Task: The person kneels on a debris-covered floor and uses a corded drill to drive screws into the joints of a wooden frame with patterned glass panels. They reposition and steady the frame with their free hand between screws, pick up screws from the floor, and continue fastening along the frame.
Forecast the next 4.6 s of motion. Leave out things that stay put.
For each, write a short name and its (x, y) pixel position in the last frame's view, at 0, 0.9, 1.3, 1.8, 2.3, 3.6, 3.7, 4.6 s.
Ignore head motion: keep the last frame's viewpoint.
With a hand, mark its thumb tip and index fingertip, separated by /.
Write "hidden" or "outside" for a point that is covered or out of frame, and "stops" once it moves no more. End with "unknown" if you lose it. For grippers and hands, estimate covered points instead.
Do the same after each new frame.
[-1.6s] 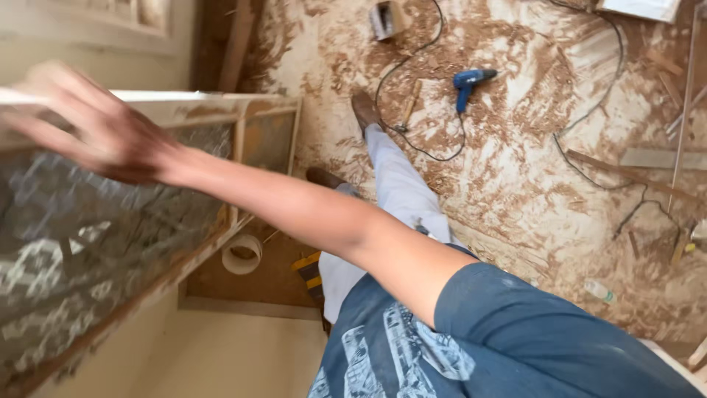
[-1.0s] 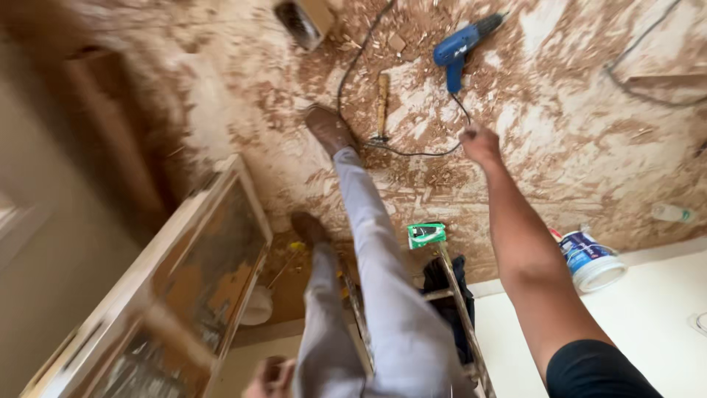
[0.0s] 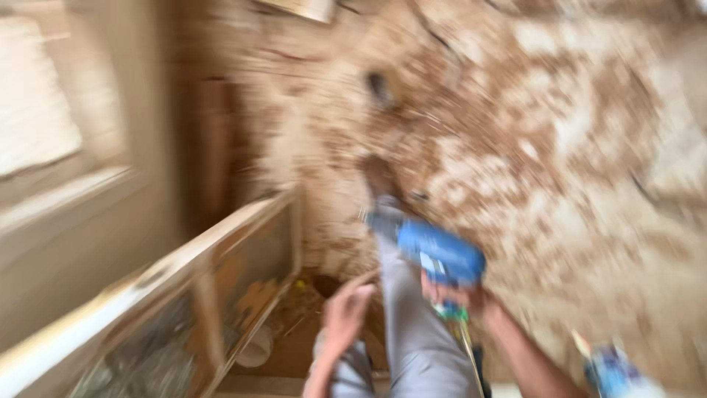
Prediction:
blue corded drill: (434, 250) outside outside outside outside outside outside outside
left hand: (363, 298)/(365, 285) outside outside outside outside outside outside outside
right hand: (438, 292)/(430, 277) outside outside outside outside outside outside outside

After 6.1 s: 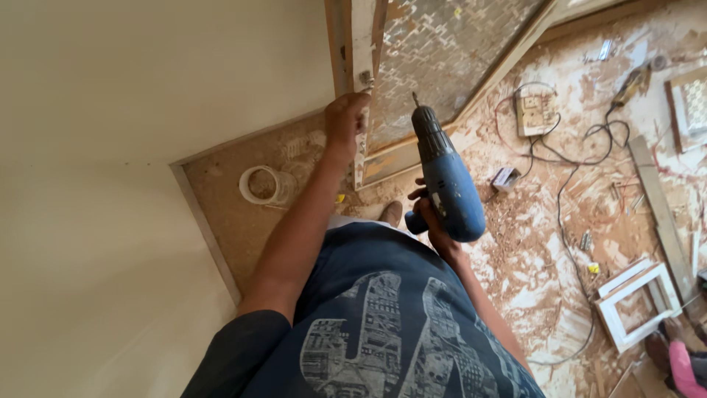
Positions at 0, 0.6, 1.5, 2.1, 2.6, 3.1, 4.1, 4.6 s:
blue corded drill: (446, 186) (463, 180) (419, 151) (412, 150) (404, 153) (402, 155) (415, 149) (404, 154)
left hand: (364, 98)/(368, 101) (366, 90)/(360, 89) (355, 92)/(360, 103) (355, 93)/(361, 104) (357, 96)/(361, 109) (355, 99)/(360, 111) (349, 96)/(357, 103) (354, 100)/(359, 109)
right hand: (420, 199)/(420, 181) (437, 198)/(435, 182) (396, 169)/(395, 156) (386, 167)/(385, 160) (374, 168)/(382, 152) (383, 169)/(406, 142) (387, 166)/(386, 167) (383, 173)/(382, 157)

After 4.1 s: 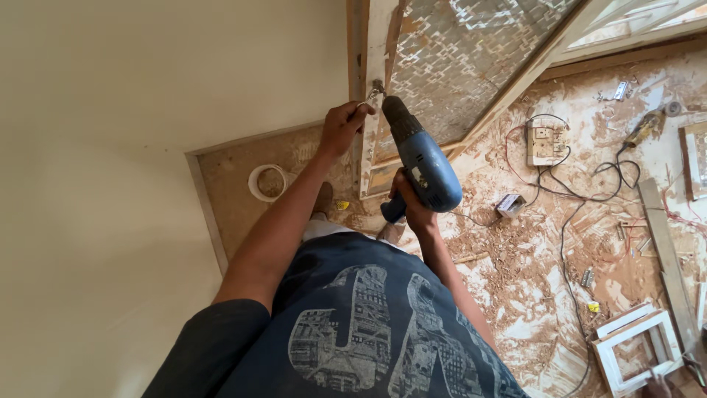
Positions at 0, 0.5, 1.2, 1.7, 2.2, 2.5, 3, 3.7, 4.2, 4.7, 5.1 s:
blue corded drill: (425, 164) (414, 168) (456, 214) (457, 221) (461, 224) (455, 226) (449, 232) (453, 235) (429, 247) (522, 272) (543, 300)
metal hook latch: (372, 94) (375, 94) (394, 135) (385, 147) (396, 184) (404, 200) (399, 210) (423, 222) (456, 243) (484, 261) (514, 281)
left hand: (366, 106)/(373, 114) (370, 111)/(375, 120) (382, 144)/(387, 150) (387, 146)/(373, 150) (392, 178)/(398, 178) (398, 193)/(405, 198) (397, 194)/(389, 207) (426, 210)/(448, 212) (432, 229)/(453, 236) (486, 248)/(500, 255) (488, 258)/(484, 271)
right hand: (396, 177)/(395, 178) (391, 184)/(392, 168) (435, 232)/(426, 214) (433, 241)/(429, 229) (427, 238)/(434, 226) (421, 230)/(430, 217) (413, 231)/(430, 224) (421, 233)/(445, 225) (431, 249)/(460, 237) (491, 271)/(500, 264) (515, 288)/(524, 286)

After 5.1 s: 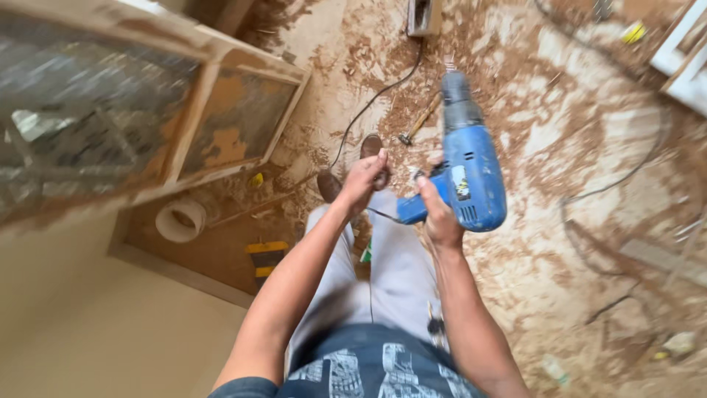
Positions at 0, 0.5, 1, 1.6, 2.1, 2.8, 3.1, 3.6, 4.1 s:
blue corded drill: (468, 168) (460, 143) (447, 111) (426, 63) (330, 128) (298, 181) (294, 183) stops
metal hook latch: (415, 172) (431, 141) (420, 112) hidden hidden hidden hidden hidden hidden
left hand: (382, 153)/(391, 170) (423, 57)/(418, 63) (397, 36)/(391, 37) (278, 182)/(277, 177) (248, 167)/(249, 164) (253, 156)/(257, 151) (252, 161)/(260, 155) (257, 162)/(263, 158) (254, 161)/(257, 151)
right hand: (421, 181)/(434, 168) (435, 145)/(453, 142) (423, 115)/(438, 111) (411, 79)/(421, 69) (329, 122)/(326, 111) (310, 180)/(293, 170) (304, 178)/(287, 171) stops

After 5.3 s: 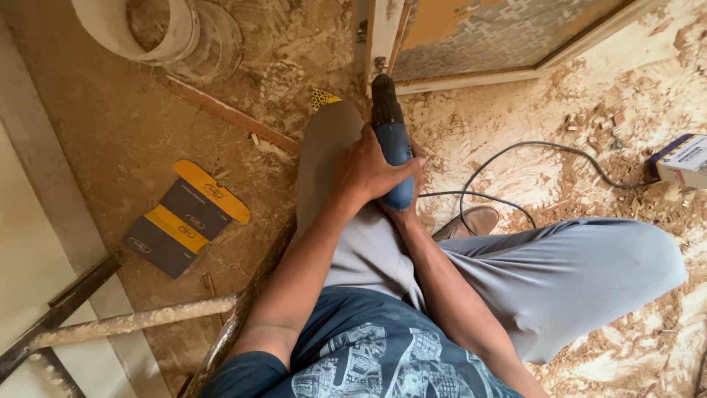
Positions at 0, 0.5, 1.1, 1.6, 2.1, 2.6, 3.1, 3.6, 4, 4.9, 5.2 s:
blue corded drill: (392, 149) (391, 151) (391, 155) (396, 171) (417, 159) (435, 156) (438, 154) (425, 153) (407, 151) stops
left hand: (419, 163)/(375, 135) (418, 161)/(375, 132) (380, 50)/(369, 75) (387, 52)/(378, 62) (384, 56)/(378, 62) (394, 63)/(383, 68) (399, 45)/(386, 53) (378, 57)/(378, 75) (379, 60)/(378, 78) stops
right hand: (411, 154)/(403, 137) (407, 154)/(391, 140) (380, 171)/(411, 140) (397, 185)/(417, 150) (394, 176)/(439, 146) (408, 168)/(457, 146) (412, 167)/(456, 146) (406, 166)/(448, 137) (396, 164)/(429, 130) stops

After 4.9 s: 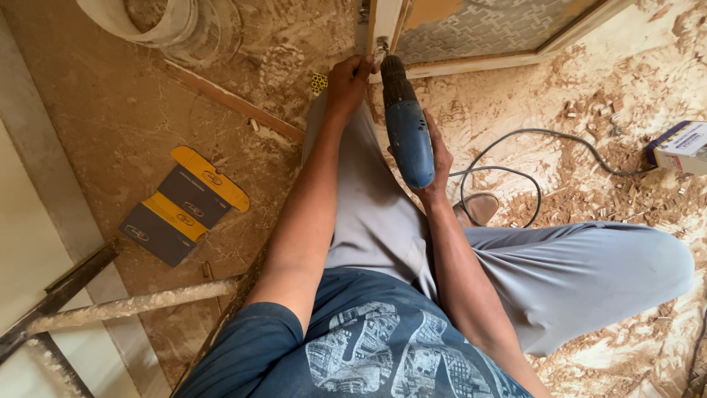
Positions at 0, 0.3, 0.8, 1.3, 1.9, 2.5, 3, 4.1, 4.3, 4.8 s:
blue corded drill: (408, 133) (407, 132) (417, 127) (412, 132) (403, 132) (403, 136) (468, 173) (561, 193) (597, 201) (597, 201)
metal hook latch: (380, 48) (379, 49) (379, 47) (377, 43) (376, 44) (377, 51) (405, 63) (587, 142) (589, 146) (581, 153)
left hand: (377, 42)/(380, 65) (376, 45)/(378, 67) (374, 47)/(376, 67) (388, 40)/(393, 51) (382, 44)/(378, 55) (377, 54)/(375, 68) (405, 52)/(403, 68) (584, 131)/(571, 144) (587, 136)/(577, 148) (579, 148)/(568, 155)
right hand: (392, 146)/(428, 110) (393, 147)/(428, 111) (390, 142)/(425, 112) (374, 125)/(407, 93) (369, 135)/(386, 116) (384, 150)/(390, 140) (443, 190)/(452, 179) (547, 210)/(564, 190) (577, 190)/(592, 180) (579, 157)/(586, 145)

